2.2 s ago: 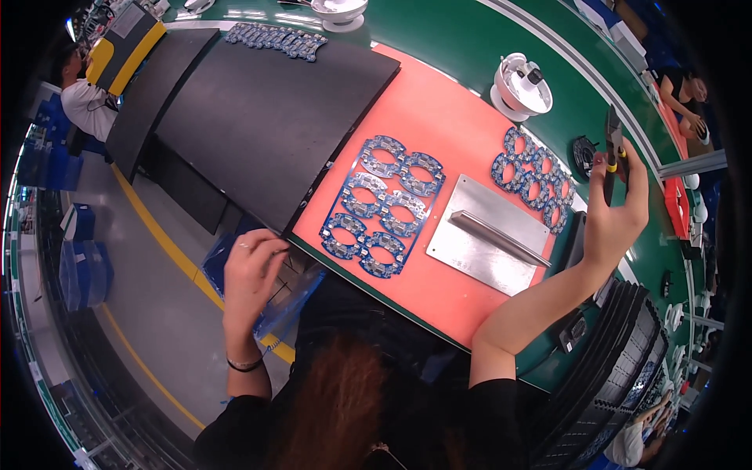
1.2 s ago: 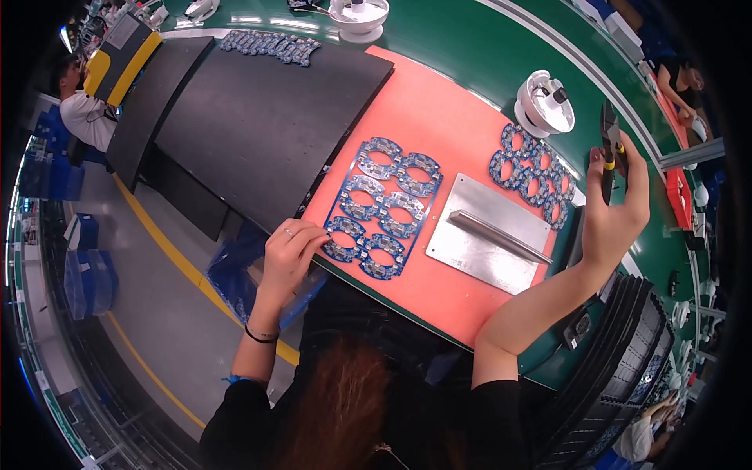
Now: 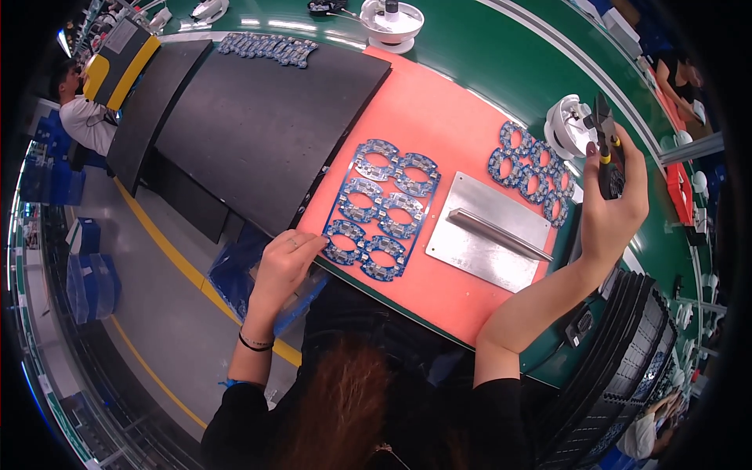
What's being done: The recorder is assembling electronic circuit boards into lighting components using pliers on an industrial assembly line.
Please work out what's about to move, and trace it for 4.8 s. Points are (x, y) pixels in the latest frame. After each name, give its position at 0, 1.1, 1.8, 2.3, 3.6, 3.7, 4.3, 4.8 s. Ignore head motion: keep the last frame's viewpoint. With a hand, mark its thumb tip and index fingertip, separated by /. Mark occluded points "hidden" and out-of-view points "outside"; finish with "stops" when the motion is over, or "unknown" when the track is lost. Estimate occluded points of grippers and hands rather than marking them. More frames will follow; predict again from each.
yellow and black cutting pliers: (606, 141) (606, 143) (704, 262) (697, 236) (635, 227) (636, 225) (651, 239) (622, 168)
left hand: (318, 246)/(320, 241) (315, 243)/(321, 239) (306, 327)/(307, 321) (640, 209)/(649, 194) (644, 194)/(640, 191) (646, 198)/(642, 194) (664, 190)/(663, 185) (587, 102)/(586, 98)
right hand: (594, 150)/(609, 122) (595, 151)/(610, 123) (693, 244)/(704, 242) (687, 245)/(702, 235) (633, 240)/(644, 234) (634, 240)/(644, 234) (652, 250)/(656, 250) (622, 184)/(632, 171)

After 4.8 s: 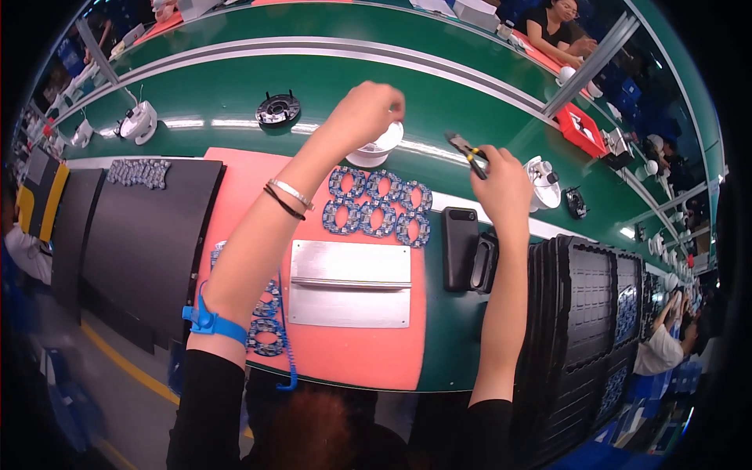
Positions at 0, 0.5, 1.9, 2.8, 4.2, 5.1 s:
yellow and black cutting pliers: (471, 154) (452, 164) (462, 145) (441, 145) (504, 164) (508, 160)
blue circuit board panel: (256, 303) (256, 303) (256, 303) (243, 299) (301, 271) (323, 270)
left hand: (400, 112)/(400, 108) (388, 142)/(385, 138) (360, 121)/(347, 117) (218, 340)/(211, 314) (253, 272)/(265, 254) (282, 266)/(300, 251)
right hand: (477, 170)/(485, 150) (460, 182)/(465, 162) (459, 160)/(471, 143) (413, 155)/(434, 132) (470, 165)/(485, 140) (476, 162)/(489, 142)

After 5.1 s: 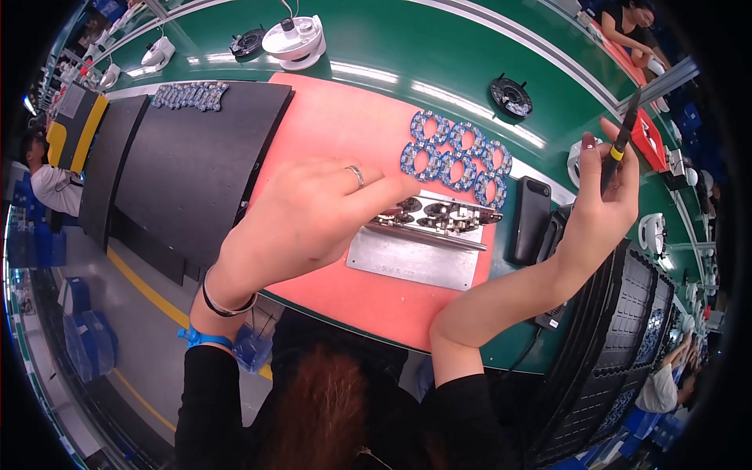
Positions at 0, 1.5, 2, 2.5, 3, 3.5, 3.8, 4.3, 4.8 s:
yellow and black cutting pliers: (618, 147) (619, 148) (622, 153) (625, 153) (628, 159) (624, 156) (623, 154) (618, 154) (592, 130)
blue circuit board panel: (417, 214) (418, 218) (443, 214) (426, 185) (406, 163) (402, 171) stops
thin blue panel edge strip: hidden hidden hidden hidden (422, 230) (422, 230) (417, 230) (265, 345) hidden
left hand: (371, 202)/(399, 187) (369, 203)/(402, 189) (429, 194)/(462, 180) (468, 147)/(448, 131) (439, 121)/(422, 118) (413, 136)/(406, 127) (373, 202)/(359, 200) (221, 302)/(214, 312) (214, 306)/(220, 317)
right hand: (590, 138)/(602, 124) (591, 136)/(604, 124) (594, 143)/(606, 127) (598, 141)/(609, 127) (602, 151)/(613, 136) (599, 145)/(610, 132) (598, 145)/(608, 132) (593, 146)/(604, 133) (567, 129)/(580, 116)

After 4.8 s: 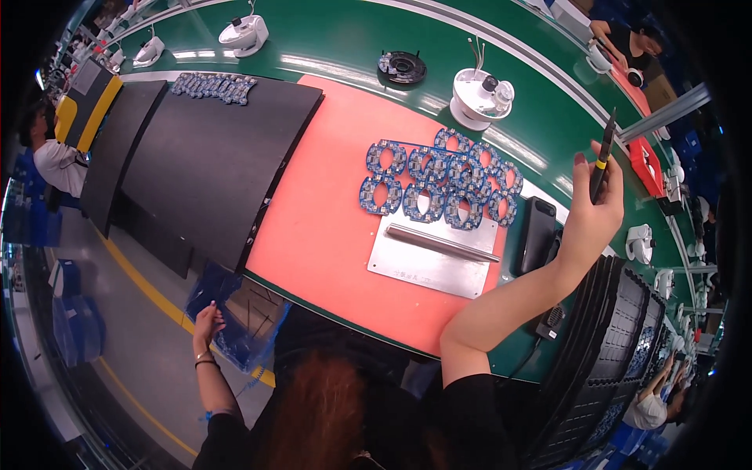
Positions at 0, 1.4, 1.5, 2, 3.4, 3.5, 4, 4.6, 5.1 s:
yellow and black cutting pliers: (603, 161) (540, 93) (539, 95) (545, 114) (530, 195) (527, 242) (489, 316) (467, 333) (414, 327)
left hand: (213, 301)/(217, 313) (511, 100)/(507, 97) (511, 95)/(508, 92) (527, 99)/(523, 96) (363, 281)/(363, 264) (400, 243)/(408, 227) (426, 196)/(452, 197) (445, 200)/(466, 205) (441, 195)/(458, 199)
right hand: (582, 159)/(593, 148) (557, 94)/(553, 86) (557, 94)/(552, 86) (562, 117)/(559, 114) (539, 224)/(561, 172) (530, 259)/(562, 208) (445, 377)/(442, 333) (433, 398)/(417, 374) (370, 398)/(356, 363)

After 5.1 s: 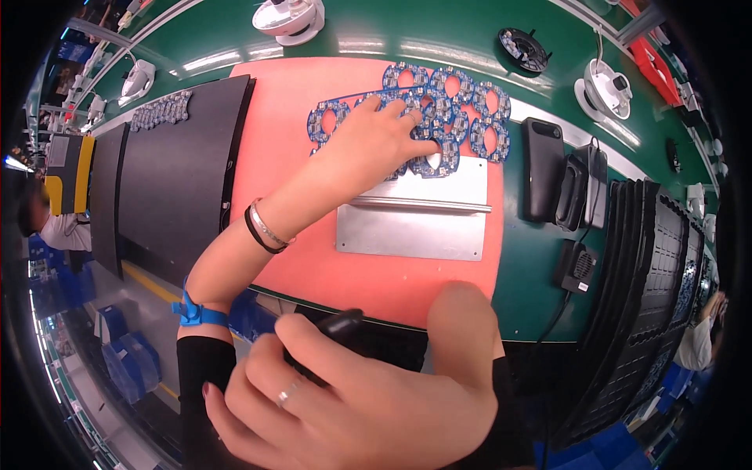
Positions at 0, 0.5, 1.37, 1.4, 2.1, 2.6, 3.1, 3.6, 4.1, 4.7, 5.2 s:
yellow and black cutting pliers: (327, 333) (318, 307) (574, 125) (576, 124) (613, 126) (605, 134) (625, 150) (625, 153) (625, 152) (629, 156) (636, 160)
blue circuit board panel: (382, 133) (351, 103) (293, 165) (297, 166) (301, 176) (371, 162) (332, 168) (373, 156) (364, 143) (356, 143) (319, 142)
left hand: (404, 145)/(430, 144) (330, 131)/(348, 112) (272, 164)/(236, 147) (274, 163)/(240, 149) (282, 171)/(249, 165) (326, 203)/(300, 153) (321, 150)/(308, 103) (412, 107)/(375, 103) (406, 75)/(378, 89) (408, 68)/(382, 96) (351, 62)/(330, 94)
right hand: (272, 415)/(234, 380) (275, 386)/(233, 353) (541, 158)/(563, 53) (541, 157)/(565, 53) (569, 122)/(602, 67) (555, 125)/(591, 60) (575, 144)/(612, 79) (571, 145)/(610, 82) (575, 147)/(610, 87) (589, 145)/(614, 88) (596, 150)/(623, 85)

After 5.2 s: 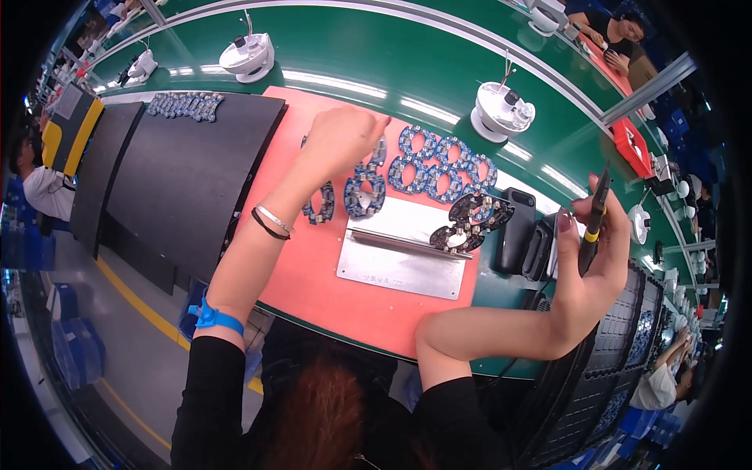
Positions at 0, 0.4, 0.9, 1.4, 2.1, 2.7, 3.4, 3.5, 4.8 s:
yellow and black cutting pliers: (593, 226) (590, 225) (595, 227) (596, 221) (598, 221) (602, 223) (601, 220) (600, 220) (624, 167)
two-ring circuit board section: (471, 222) (471, 222) (478, 214) (463, 200) (472, 219) (474, 219) (465, 204) (455, 202) hidden
left hand: (389, 119)/(361, 142) (376, 135)/(365, 138) (491, 209)/(459, 205) (466, 186)/(435, 196) (468, 218)/(439, 219) (465, 221)/(437, 215) (461, 195)/(437, 204) (455, 181)/(429, 194) (596, 160)/(586, 145)
right hand: (569, 219)/(593, 181) (562, 222)/(592, 185) (570, 219)/(596, 185) (569, 214)/(596, 182) (571, 212)/(596, 186) (572, 215)/(602, 187) (576, 213)/(601, 186) (573, 213)/(599, 186) (633, 170)/(632, 162)

